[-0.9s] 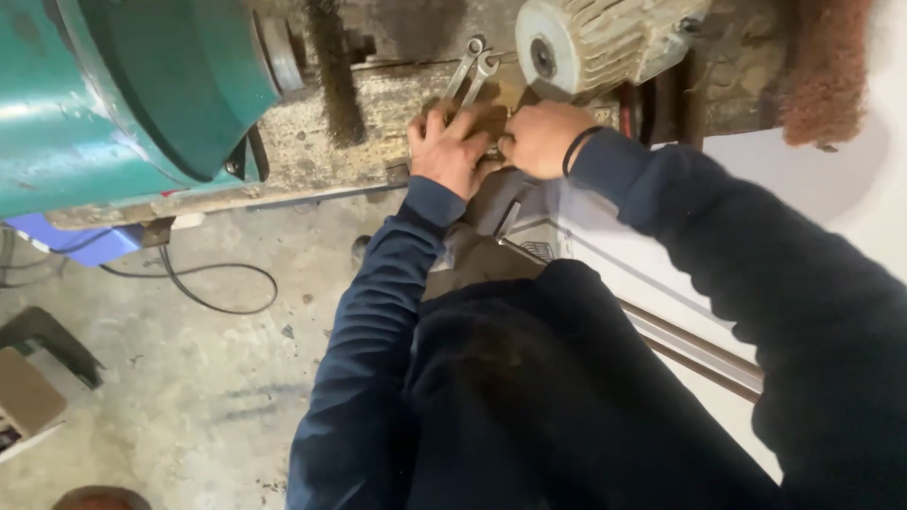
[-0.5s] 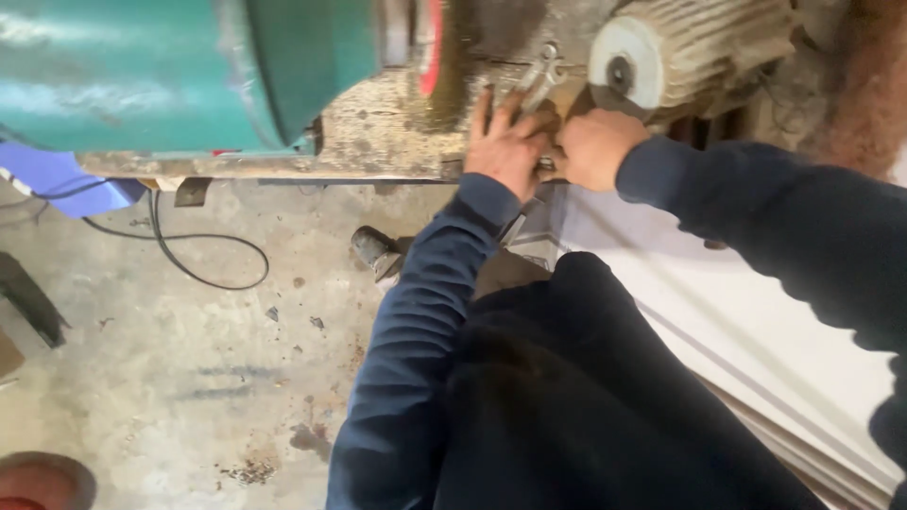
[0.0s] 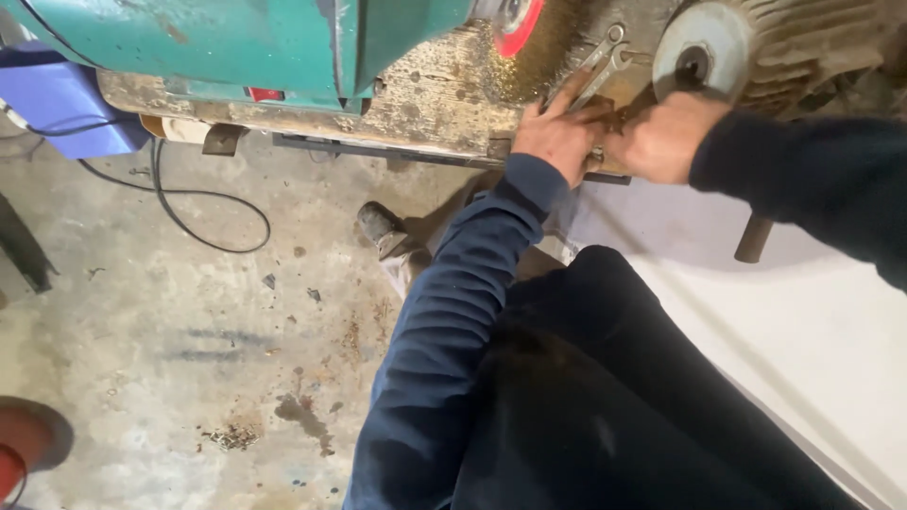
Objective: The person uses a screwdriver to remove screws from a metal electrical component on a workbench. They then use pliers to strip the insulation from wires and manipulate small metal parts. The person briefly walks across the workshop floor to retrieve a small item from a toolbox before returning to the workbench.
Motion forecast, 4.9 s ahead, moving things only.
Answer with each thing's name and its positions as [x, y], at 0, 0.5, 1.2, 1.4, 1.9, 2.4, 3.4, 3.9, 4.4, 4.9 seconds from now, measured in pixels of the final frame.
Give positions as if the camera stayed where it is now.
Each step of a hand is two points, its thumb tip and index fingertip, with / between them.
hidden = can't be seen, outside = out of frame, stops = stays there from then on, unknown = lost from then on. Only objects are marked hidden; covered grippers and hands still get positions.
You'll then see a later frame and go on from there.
small yellow and black screwdriver: hidden hidden [625, 149] [640, 147] [654, 147] [639, 145] hidden hidden hidden hidden
small metal electrical component: [594, 153] [586, 155] [586, 154] [586, 151] [591, 154] [589, 157] [572, 164] [582, 156] [580, 157] [596, 169]
left hand: [588, 163]/[613, 126] [593, 170]/[599, 124] [589, 169]/[600, 132] [587, 170]/[602, 131] [592, 168]/[590, 145] [590, 168]/[587, 145] [582, 172]/[585, 141] [584, 172]/[579, 148] [580, 170]/[586, 138] [576, 168]/[587, 138]
right hand: [636, 153]/[629, 141] [612, 164]/[619, 148] [639, 147]/[658, 153] [648, 155]/[662, 159] [656, 159]/[679, 149] [638, 152]/[663, 148] [624, 168]/[625, 157] [623, 159]/[626, 149] [610, 168]/[611, 150] [612, 169]/[601, 158]

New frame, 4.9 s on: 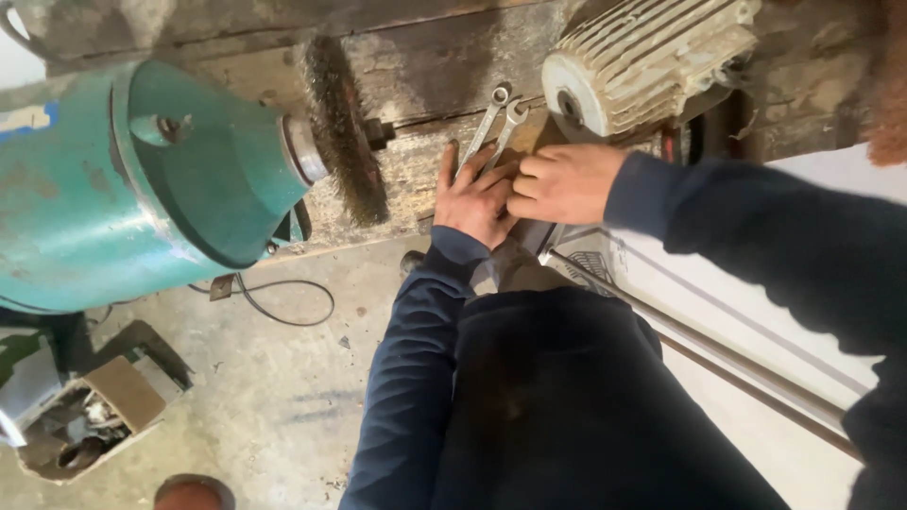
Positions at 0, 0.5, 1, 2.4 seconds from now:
small yellow and black screwdriver: hidden [575, 227] [589, 242] [606, 259]
small metal electrical component: [522, 213] [532, 229] [567, 272] [553, 291]
left hand: [514, 211]/[513, 183] [532, 239]/[536, 208] [576, 273]/[580, 240] [567, 299]/[560, 272]
right hand: [541, 207]/[527, 200] [551, 234]/[550, 218] [563, 253]/[564, 243] [595, 270]/[594, 272]

